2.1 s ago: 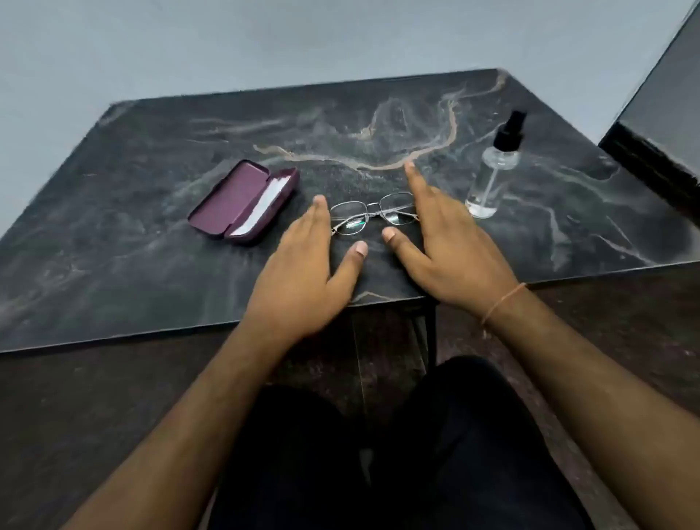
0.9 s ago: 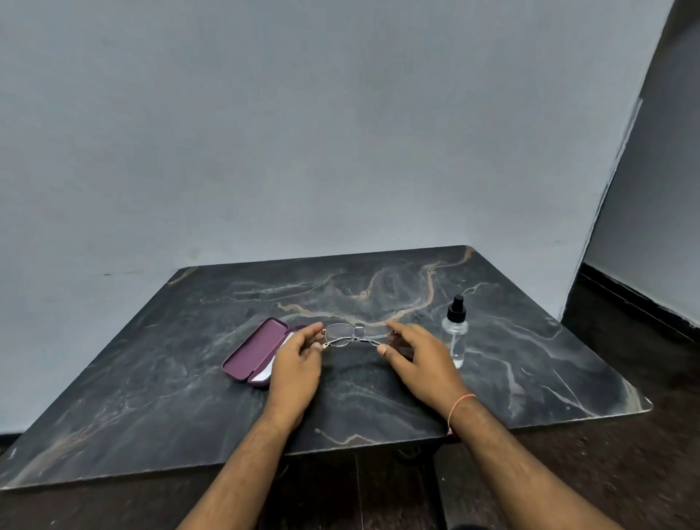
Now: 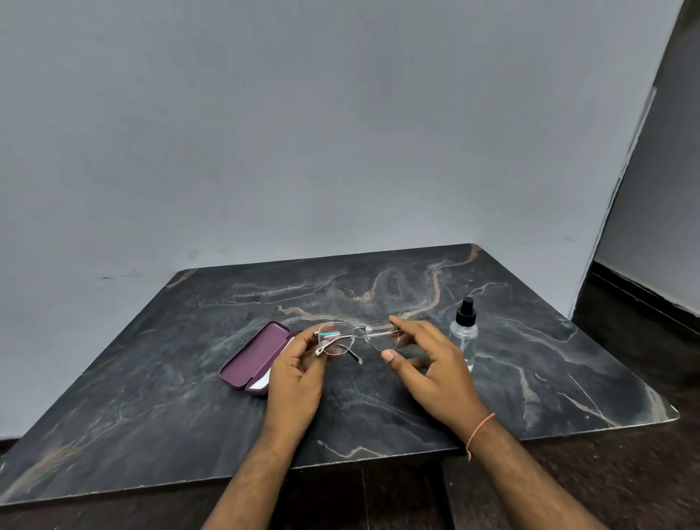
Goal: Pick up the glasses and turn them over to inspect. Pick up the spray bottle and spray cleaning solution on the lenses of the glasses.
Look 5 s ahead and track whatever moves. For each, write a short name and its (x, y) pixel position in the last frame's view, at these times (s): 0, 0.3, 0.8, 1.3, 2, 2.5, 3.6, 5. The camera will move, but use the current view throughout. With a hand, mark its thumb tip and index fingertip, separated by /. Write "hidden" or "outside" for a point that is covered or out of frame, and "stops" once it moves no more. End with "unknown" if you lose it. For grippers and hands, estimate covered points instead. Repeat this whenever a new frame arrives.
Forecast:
metal-framed eyeglasses: (358, 340) (362, 334) (368, 332) (372, 335) (365, 330) (353, 324) stops
clear spray bottle with black nozzle: (464, 332) (464, 332) (464, 332) (464, 332) (464, 332) (464, 332) (368, 358) (454, 331)
left hand: (327, 350)/(331, 326) (316, 345)/(324, 312) (321, 343)/(327, 309) (329, 342)/(337, 328) (328, 339)/(336, 345) (319, 337)/(330, 341) (318, 333)/(328, 335) (315, 335)/(326, 335)
right hand: (389, 354)/(391, 319) (391, 353)/(395, 318) (397, 352)/(403, 314) (399, 351)/(406, 308) (403, 347)/(413, 304) (433, 338)/(480, 299) (350, 362)/(354, 319) (428, 320)/(447, 308)

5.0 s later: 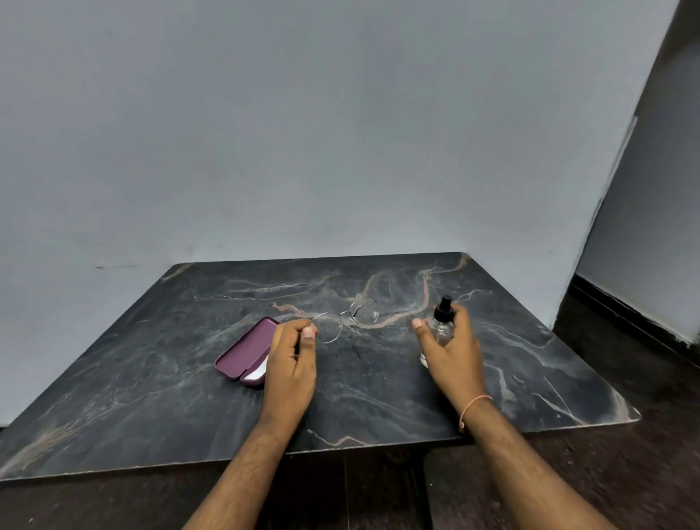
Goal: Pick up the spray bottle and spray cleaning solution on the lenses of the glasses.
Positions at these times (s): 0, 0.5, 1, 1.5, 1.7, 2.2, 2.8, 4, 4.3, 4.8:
metal-framed eyeglasses: (345, 320) (348, 321) (386, 322) (375, 363) (370, 366) (377, 354) (361, 348) (353, 327) (348, 324) (355, 327)
clear spray bottle with black nozzle: (440, 330) (446, 339) (446, 339) (446, 339) (446, 339) hidden hidden (431, 335) (396, 347) (351, 349)
left hand: (309, 330)/(319, 330) (310, 328)/(320, 328) (332, 318)/(346, 321) (329, 328)/(348, 328) (325, 326)/(338, 299) (394, 401)/(395, 389) (321, 363)/(328, 356) (323, 339)/(324, 325) (319, 336)/(319, 322) (322, 337)/(324, 328)
right hand: (416, 320)/(434, 309) (421, 330)/(452, 308) (368, 329)/(352, 332) (360, 289)/(349, 293) (368, 280)/(360, 286) (393, 272)/(386, 287) (415, 298)/(411, 308) (417, 340)/(449, 290) (385, 355)/(396, 302) (341, 356)/(336, 314)

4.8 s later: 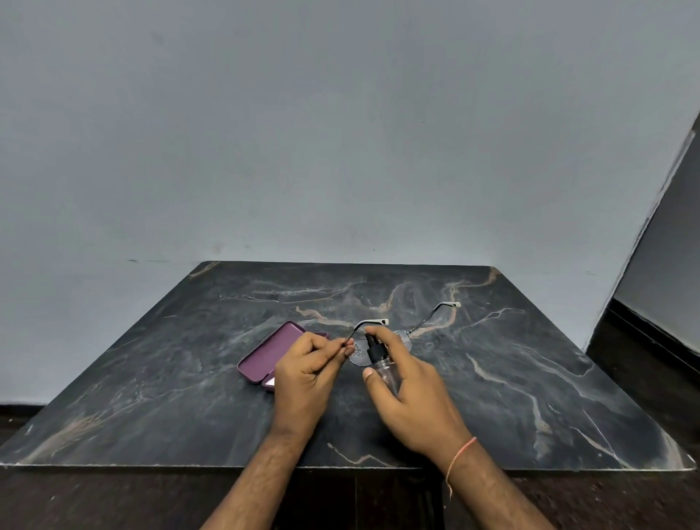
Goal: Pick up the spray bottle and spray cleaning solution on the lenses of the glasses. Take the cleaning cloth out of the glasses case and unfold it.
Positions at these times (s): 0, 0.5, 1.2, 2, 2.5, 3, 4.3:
metal-framed eyeglasses: (383, 341) (380, 343) (380, 342) (382, 347) (390, 361) (389, 360) (383, 367)
clear spray bottle with black nozzle: (384, 368) (420, 362) (445, 364) (491, 351) stops
left hand: (348, 349)/(350, 340) (346, 348)/(349, 338) (347, 348)/(347, 335) (349, 350)/(350, 340) (352, 360)/(355, 347) (350, 363)/(353, 352) (272, 360)/(278, 349)
right hand: (368, 371)/(365, 327) (403, 361)/(403, 318) (428, 358)/(437, 317) (506, 331)/(517, 330) (456, 337)/(444, 361) (444, 379)/(440, 387) (453, 379)/(455, 377)

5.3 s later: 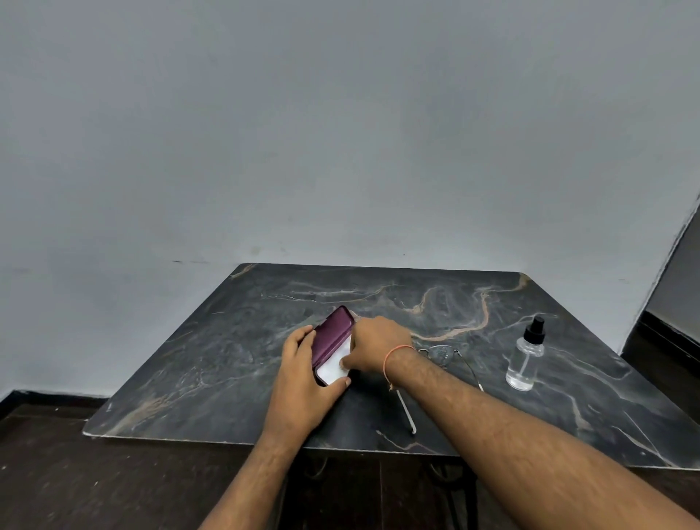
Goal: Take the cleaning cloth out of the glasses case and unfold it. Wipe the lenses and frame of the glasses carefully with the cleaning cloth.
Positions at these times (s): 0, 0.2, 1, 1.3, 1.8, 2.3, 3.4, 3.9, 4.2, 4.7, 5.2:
white cleaning cloth: (335, 363) (334, 363) (392, 326) (450, 336) (445, 375) (451, 375) (443, 372) (440, 373) (440, 368) (451, 379) (456, 380)
purple glasses case: (332, 343) (331, 344) (336, 350) (333, 351) (318, 351) stops
left hand: (350, 382)/(318, 332) (349, 381)/(320, 331) (338, 367)/(315, 342) (328, 351)/(318, 334) (443, 338)/(445, 338) (441, 350)/(444, 346) (429, 348)/(430, 341) (425, 351)/(427, 345) (401, 341)/(406, 341) (388, 370)/(394, 354) (392, 365)/(396, 359)
right hand: (345, 361)/(360, 352) (346, 364)/(356, 354) (411, 323)/(409, 327) (468, 324)/(461, 326) (455, 350)/(454, 349) (459, 364)/(464, 338) (460, 341)/(450, 347) (458, 340)/(445, 352) (437, 356)/(435, 355) (446, 370)/(448, 371) (451, 371)/(453, 369)

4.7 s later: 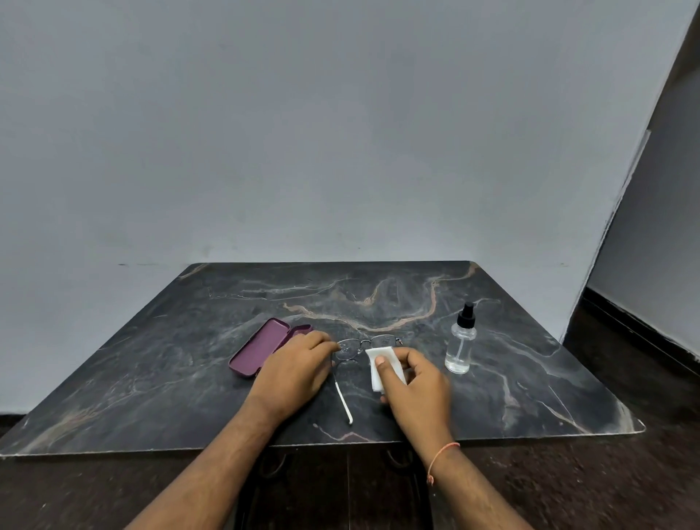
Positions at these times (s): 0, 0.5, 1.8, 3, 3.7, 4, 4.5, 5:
white cleaning cloth: (385, 367) (389, 368) (363, 350) (356, 359) (350, 365) (348, 365) (364, 355) (359, 359)
left hand: (330, 363)/(336, 347) (332, 358)/(336, 351) (339, 363)/(341, 359) stops
right hand: (382, 359)/(383, 359) (386, 359)/(387, 358) (361, 353)/(362, 359) (355, 358)/(354, 362) (356, 374)/(353, 369) (352, 373)/(348, 368) (366, 355)/(367, 368) (358, 358)/(360, 369)

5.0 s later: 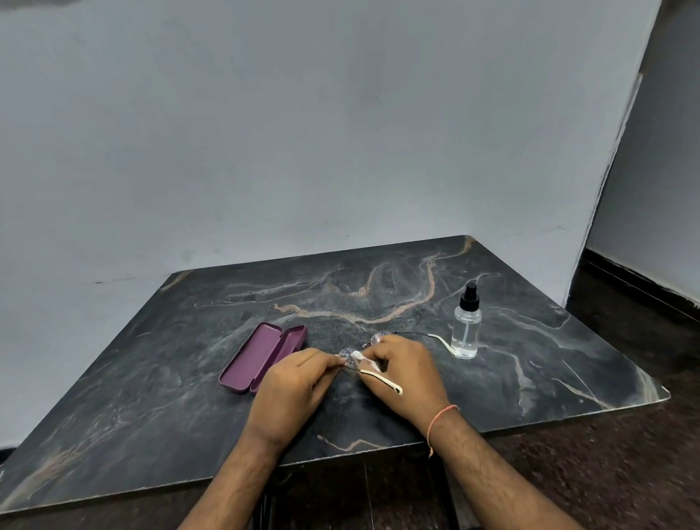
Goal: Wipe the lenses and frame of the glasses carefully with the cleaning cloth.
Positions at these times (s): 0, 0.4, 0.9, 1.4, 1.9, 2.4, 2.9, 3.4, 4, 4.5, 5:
right hand: (358, 357)/(362, 368) (352, 360)/(356, 367) (359, 357)/(360, 365) (355, 348)/(356, 356) (349, 361)/(339, 351) (352, 367)/(344, 360) (361, 364)/(364, 369) (355, 349)/(357, 358) (358, 352)/(362, 365) (355, 348)/(362, 365) (353, 364)/(350, 363)

